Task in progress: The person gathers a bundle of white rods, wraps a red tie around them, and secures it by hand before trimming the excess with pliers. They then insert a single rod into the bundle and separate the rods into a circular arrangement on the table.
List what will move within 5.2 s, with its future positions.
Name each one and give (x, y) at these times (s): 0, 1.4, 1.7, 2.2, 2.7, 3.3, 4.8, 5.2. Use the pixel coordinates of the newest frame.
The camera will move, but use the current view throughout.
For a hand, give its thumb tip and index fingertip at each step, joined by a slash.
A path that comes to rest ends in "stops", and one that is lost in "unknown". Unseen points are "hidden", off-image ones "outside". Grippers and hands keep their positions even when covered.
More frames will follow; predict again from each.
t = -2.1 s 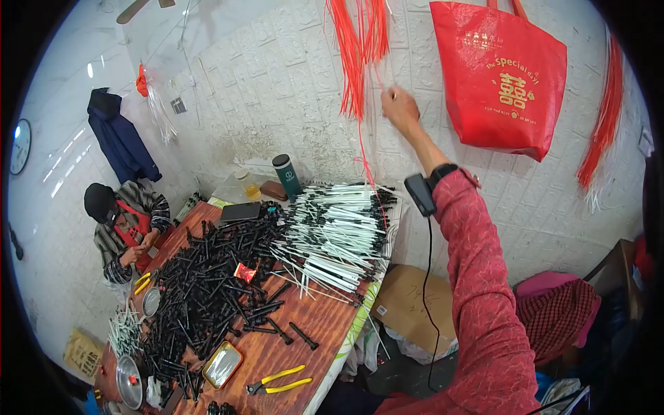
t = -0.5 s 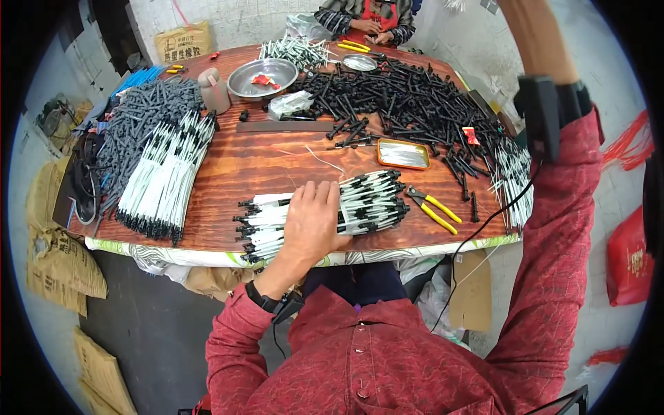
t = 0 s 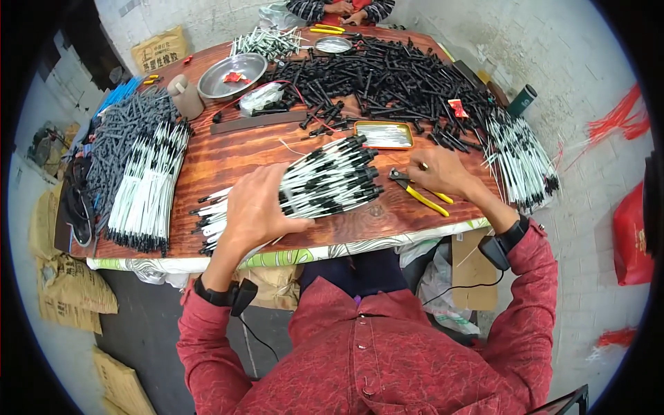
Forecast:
bundle of white rods with black tips: (290, 194) (286, 207) (291, 211) (293, 214) stops
red plastic tie: (311, 112) (347, 217) (333, 200) (313, 182) (315, 185) (314, 189) (323, 193) (319, 191)
bent scrap of white string: (294, 149) (294, 149) (294, 149) (294, 149) (294, 149) (294, 149) (305, 162) (301, 154)
left hand: (301, 220)/(287, 165) (305, 225)/(291, 177) (313, 234)/(299, 178) (319, 237)/(303, 183) (322, 239)/(303, 185) (322, 239)/(303, 185) (322, 245)/(304, 186) (319, 244)/(304, 187)
right hand: (411, 168)/(416, 168) (447, 186)/(459, 186) (386, 121)/(398, 135) (297, 92)/(305, 101) (286, 132)/(294, 139) (281, 137)/(283, 132) (313, 155)/(310, 150) (305, 124)/(304, 121)

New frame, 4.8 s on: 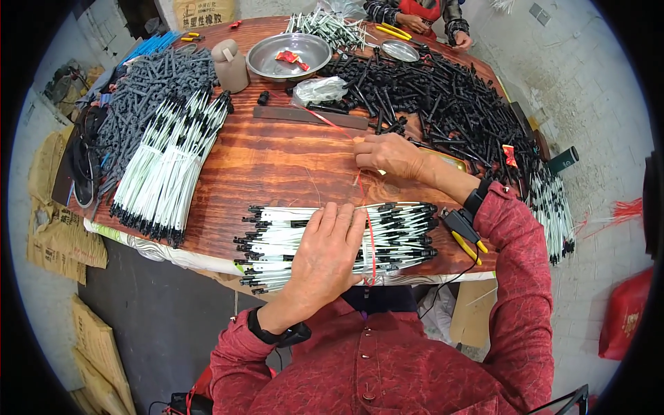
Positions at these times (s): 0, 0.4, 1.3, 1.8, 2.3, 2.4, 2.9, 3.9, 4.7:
red plastic tie: (367, 213) (367, 212) (390, 231) (406, 203) (400, 247) (400, 246) (385, 260) (390, 216) (396, 230)
right hand: (366, 169)/(365, 163) (369, 136)/(369, 132) (393, 116)/(394, 111) (413, 277)/(409, 265) (408, 265)/(410, 258) (410, 263)/(410, 255) (395, 263)/(402, 255) (388, 267)/(393, 259) (385, 275)/(394, 273)

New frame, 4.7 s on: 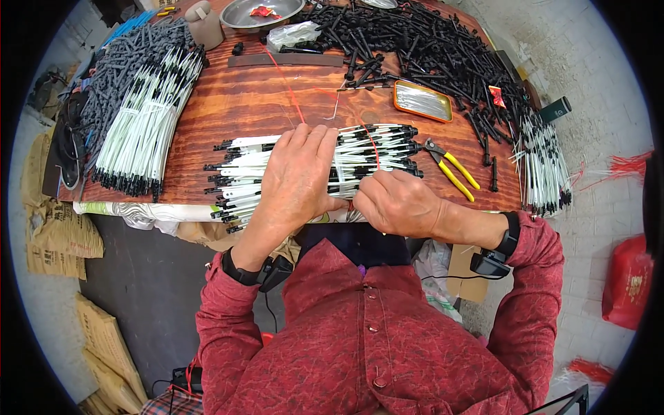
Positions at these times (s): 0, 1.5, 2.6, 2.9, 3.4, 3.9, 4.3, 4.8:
red plastic tie: (375, 156) (346, 169) (358, 132) (394, 126) (373, 150) (429, 145) (384, 150) (373, 154)
left hand: (331, 195)/(334, 133) (343, 202)/(336, 138) (347, 201)/(337, 140) (344, 198)/(335, 138) (343, 195)/(336, 133) (338, 193)/(336, 128) stops
right hand: (368, 206)/(377, 203) (351, 142)/(351, 132) (315, 92)/(323, 100) (353, 90)/(354, 101) (361, 166)/(355, 166) (401, 131)/(392, 133) (419, 157)/(421, 140) (377, 182)/(378, 169)

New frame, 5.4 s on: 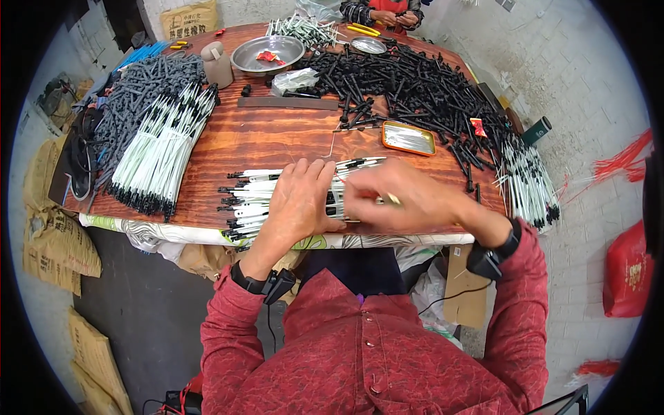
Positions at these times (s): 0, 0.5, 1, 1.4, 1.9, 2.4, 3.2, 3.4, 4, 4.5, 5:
bundle of white rods with black tips: (311, 199) (313, 199) (315, 197) (316, 200) (315, 201) (314, 198) (315, 196) (317, 196) (318, 192) (316, 190) (311, 178)
red plastic tie: (344, 185) (338, 188) (338, 190) (338, 192) (338, 190) (339, 196) (340, 193) (338, 193) (339, 196) (326, 198) (305, 179)
left hand: (338, 223)/(333, 165) (344, 222)/(332, 166) (343, 222)/(333, 164) (343, 222)/(333, 166) (339, 221)/(332, 166) (337, 222)/(334, 168) (337, 221)/(335, 168) (335, 218)/(334, 167) (332, 215)/(329, 162) (326, 210)/(324, 159) (318, 195)/(326, 159)
right hand: (356, 211)/(365, 203) (335, 148)/(338, 152) (321, 151)/(326, 156) (324, 154)/(325, 154) (355, 181)/(352, 162) (349, 203)/(343, 185) (357, 213)/(363, 199) (353, 208)/(358, 196) (347, 224)/(349, 220) (340, 235)/(335, 231) (315, 211)/(312, 215)

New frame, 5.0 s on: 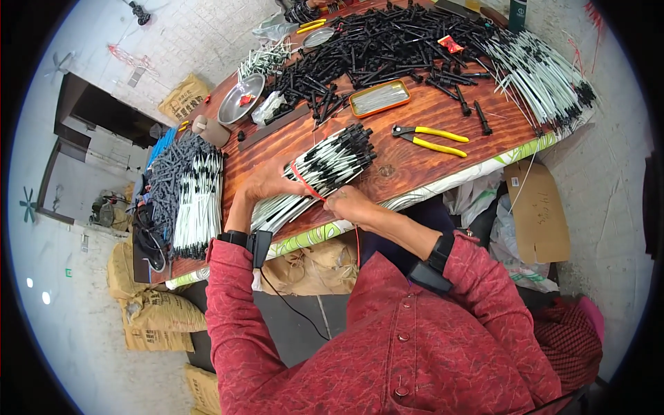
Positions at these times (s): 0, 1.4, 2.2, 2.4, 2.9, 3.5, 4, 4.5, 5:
bundle of white rods with black tips: (301, 182) (293, 196) (306, 197) (303, 197) (305, 196) (299, 181) stops
red plastic tie: (305, 184) (307, 181) (313, 171) (311, 170) (322, 188) (307, 177) (308, 171) (309, 171) (303, 175)
left hand: (308, 194)/(311, 159) (304, 206)/(292, 180) (322, 197)/(308, 167) (318, 193)/(307, 166) (329, 213)/(296, 169) (328, 188)/(294, 157) (330, 180)/(302, 155) (331, 180)/(302, 157) (331, 184)/(296, 150)
right hand: (325, 205)/(326, 210) (307, 166)/(313, 163) (283, 148)/(295, 150) (281, 148)/(293, 155) (277, 152)/(292, 151) (273, 147)/(291, 151) (281, 152)/(289, 140) (318, 162)/(322, 151) (285, 152)/(296, 162)

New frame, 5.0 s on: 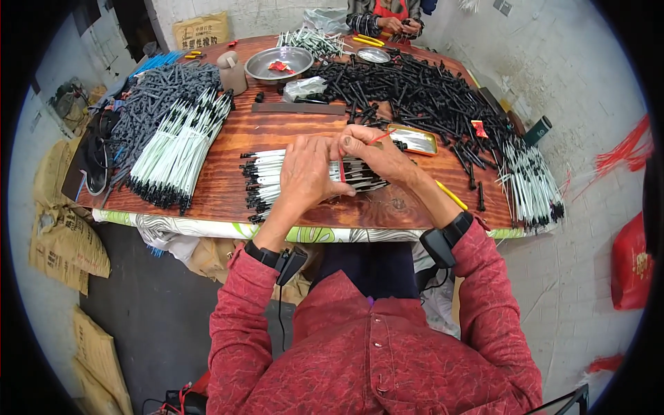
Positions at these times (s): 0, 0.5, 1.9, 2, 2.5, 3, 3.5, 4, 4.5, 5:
bundle of white rods with black tips: (320, 176) (322, 172) (331, 185) (331, 187) (326, 186) (327, 193) stops
red plastic tie: (341, 170) (340, 165) (348, 179) (350, 183) (362, 188) (367, 191) (361, 186) (356, 175) (368, 190) (366, 190)
left hand: (347, 190)/(336, 143) (333, 178)/(324, 149) (351, 212)/(339, 162) (351, 214)/(339, 164) (343, 189)/(341, 167) (347, 198)/(342, 168) (344, 190)/(342, 169) (345, 190)/(343, 170) (345, 190)/(343, 170) (348, 200)/(343, 169)
right hand: (340, 140)/(337, 154) (337, 169)/(337, 189) (331, 146)/(344, 151) (335, 151)/(349, 154) (337, 162)/(348, 162) (334, 156)/(344, 159) (327, 139)/(330, 145) (368, 136)/(376, 141) (338, 155)/(352, 152) (337, 155)/(350, 157)

